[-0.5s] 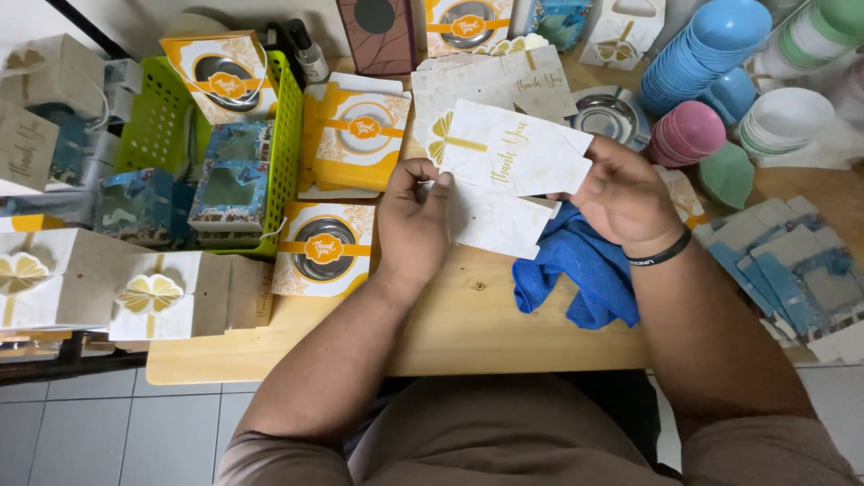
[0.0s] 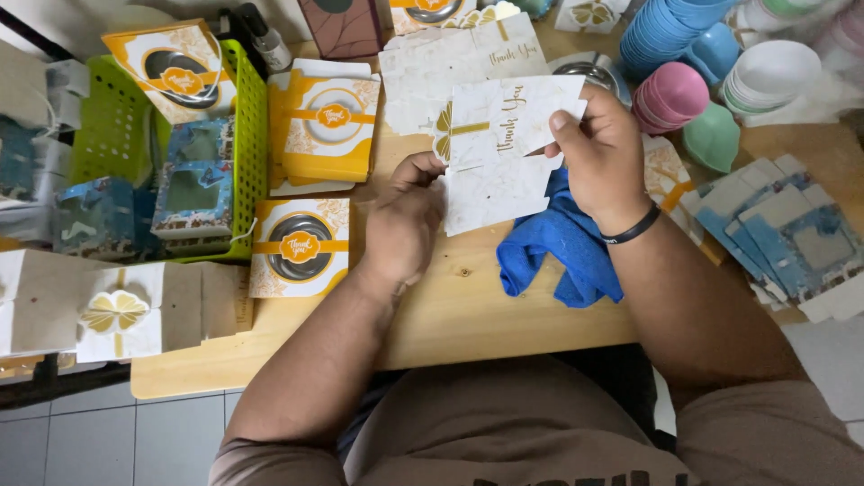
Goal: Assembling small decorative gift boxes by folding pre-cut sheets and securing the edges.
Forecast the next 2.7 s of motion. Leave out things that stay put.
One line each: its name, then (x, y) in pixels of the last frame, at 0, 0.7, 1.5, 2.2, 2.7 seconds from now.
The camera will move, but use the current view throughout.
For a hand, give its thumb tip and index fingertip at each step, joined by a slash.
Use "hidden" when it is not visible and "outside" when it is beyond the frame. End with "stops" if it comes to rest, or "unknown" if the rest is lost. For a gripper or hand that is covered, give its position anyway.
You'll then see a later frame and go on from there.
white Thank You gift box sheet: (506, 149) (465, 143) (476, 153) (512, 190) (529, 234)
left hand: (441, 193)/(450, 161) (450, 176)/(446, 159) (461, 181)/(456, 161) (440, 180)/(437, 180) (439, 223)/(495, 188)
right hand: (555, 112)/(550, 92) (552, 127)/(557, 109) (528, 172)/(518, 160) (557, 204)/(525, 180) (549, 243)/(548, 232)

